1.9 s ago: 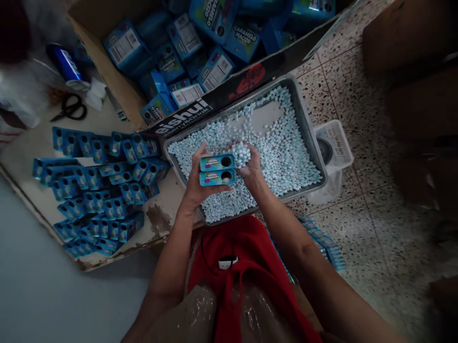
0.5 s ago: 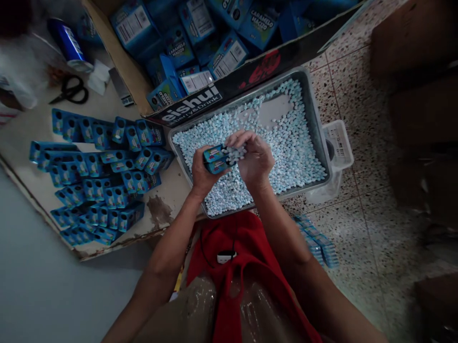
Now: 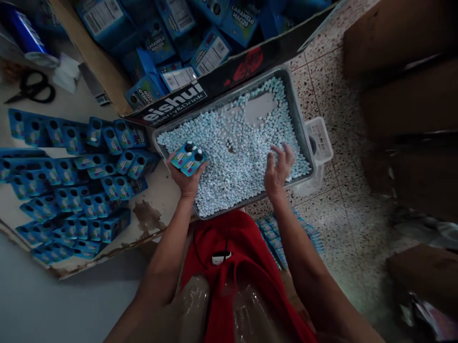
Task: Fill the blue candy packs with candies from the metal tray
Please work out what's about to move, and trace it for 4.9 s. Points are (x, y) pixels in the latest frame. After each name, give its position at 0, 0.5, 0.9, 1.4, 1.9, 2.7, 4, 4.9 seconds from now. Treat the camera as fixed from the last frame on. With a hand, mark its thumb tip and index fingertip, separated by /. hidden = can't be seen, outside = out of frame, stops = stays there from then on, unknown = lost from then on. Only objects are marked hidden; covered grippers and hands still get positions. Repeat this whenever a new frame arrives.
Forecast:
bunch of blue candy packs: (189, 159) (212, 148) (224, 138) (206, 159) (206, 160) (186, 165) (184, 173) (197, 176)
left hand: (206, 163)/(178, 154) (229, 151)/(200, 144) (239, 142)/(217, 134) (220, 169)/(199, 150) (219, 169)/(197, 151) (202, 180)/(178, 158) (199, 189)/(178, 164) (212, 190)/(194, 166)
right hand: (268, 153)/(267, 147) (245, 152)/(249, 143) (255, 146)/(247, 146) (246, 134)/(234, 145) (234, 129)/(216, 142) (215, 147)/(220, 142) (213, 195)/(212, 178) (225, 156)/(209, 163)

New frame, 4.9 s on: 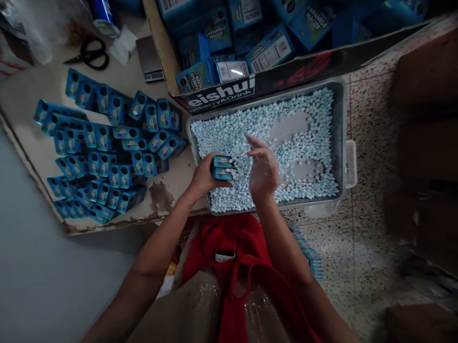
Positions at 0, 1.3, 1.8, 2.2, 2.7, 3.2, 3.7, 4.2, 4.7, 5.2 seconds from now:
bunch of blue candy packs: (223, 169) (114, 212) (63, 176) (37, 158) stops
bunch of blue candy packs: hidden hidden hidden hidden (175, 21) (163, 4) (228, 139) (256, 157) (246, 182) (203, 153)
left hand: (234, 186)/(222, 159) (133, 218)/(99, 202) unknown
right hand: (266, 154)/(244, 157) (166, 219)/(159, 183) (214, 88)/(223, 88) outside outside (224, 83)/(267, 18) (247, 166)/(268, 125) (260, 181)/(286, 137) (243, 196)/(250, 161) (232, 138)/(224, 131)

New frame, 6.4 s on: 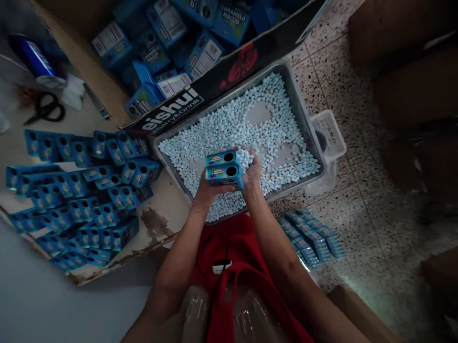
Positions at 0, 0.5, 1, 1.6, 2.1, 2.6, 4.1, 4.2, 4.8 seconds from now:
bunch of blue candy packs: (223, 169) (214, 170) (216, 168) (213, 160) (216, 161) (220, 163) (210, 169) (209, 168) (196, 174)
left hand: (235, 187)/(225, 164) (225, 183)/(208, 159) (227, 183)/(212, 158) (224, 174)/(205, 151) unknown
right hand: (250, 147)/(243, 149) (252, 145)/(241, 158) (260, 140)/(240, 152) (249, 137)/(226, 146) (223, 129)/(221, 120) (248, 136)/(233, 144) (234, 152)/(221, 165) (231, 159)/(217, 173) (220, 187)/(216, 173)

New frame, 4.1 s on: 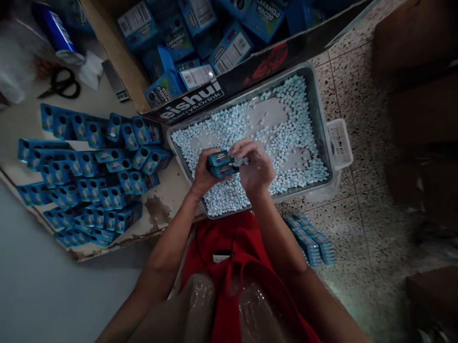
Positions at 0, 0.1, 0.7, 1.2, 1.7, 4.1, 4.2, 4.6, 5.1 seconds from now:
bunch of blue candy packs: (223, 164) (221, 163) (207, 167) (215, 162) (205, 160) (132, 206) (132, 205) (136, 203) (136, 203)
left hand: (233, 179)/(219, 152) (232, 177)/(217, 151) (218, 181)/(209, 164) (226, 177)/(208, 154) (223, 177)/(205, 152) (148, 199)/(129, 205) unknown
right hand: (257, 149)/(238, 161) (253, 156)/(233, 168) (226, 182)/(224, 168) (253, 141)/(245, 143) (259, 160)/(236, 157) (206, 157)/(208, 150) (193, 141)/(194, 136) (201, 91)/(180, 76) (182, 53)/(175, 26)

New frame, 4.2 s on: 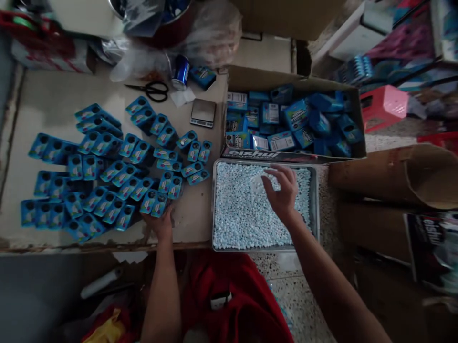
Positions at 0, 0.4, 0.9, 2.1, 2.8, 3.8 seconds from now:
bunch of blue candy packs: hidden hidden (235, 124) (272, 178) (269, 183) (277, 197)
right hand: (263, 176)/(262, 173) (261, 148)/(251, 134) (275, 131)/(278, 120) unknown

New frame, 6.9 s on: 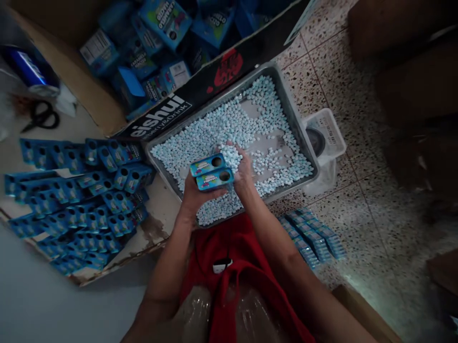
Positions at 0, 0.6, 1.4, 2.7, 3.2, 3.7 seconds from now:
bunch of blue candy packs: (212, 172) (203, 173) (199, 170) (220, 166) (202, 173) hidden
left hand: (223, 190)/(207, 168) (214, 183)/(193, 163) (213, 180)/(193, 161) (228, 189)/(216, 150) (216, 187)/(199, 165) unknown
right hand: (238, 140)/(229, 145) (230, 139)/(219, 143) (205, 166)/(193, 176) (247, 136)/(237, 138) (229, 153)/(212, 158) (224, 183)/(223, 174)

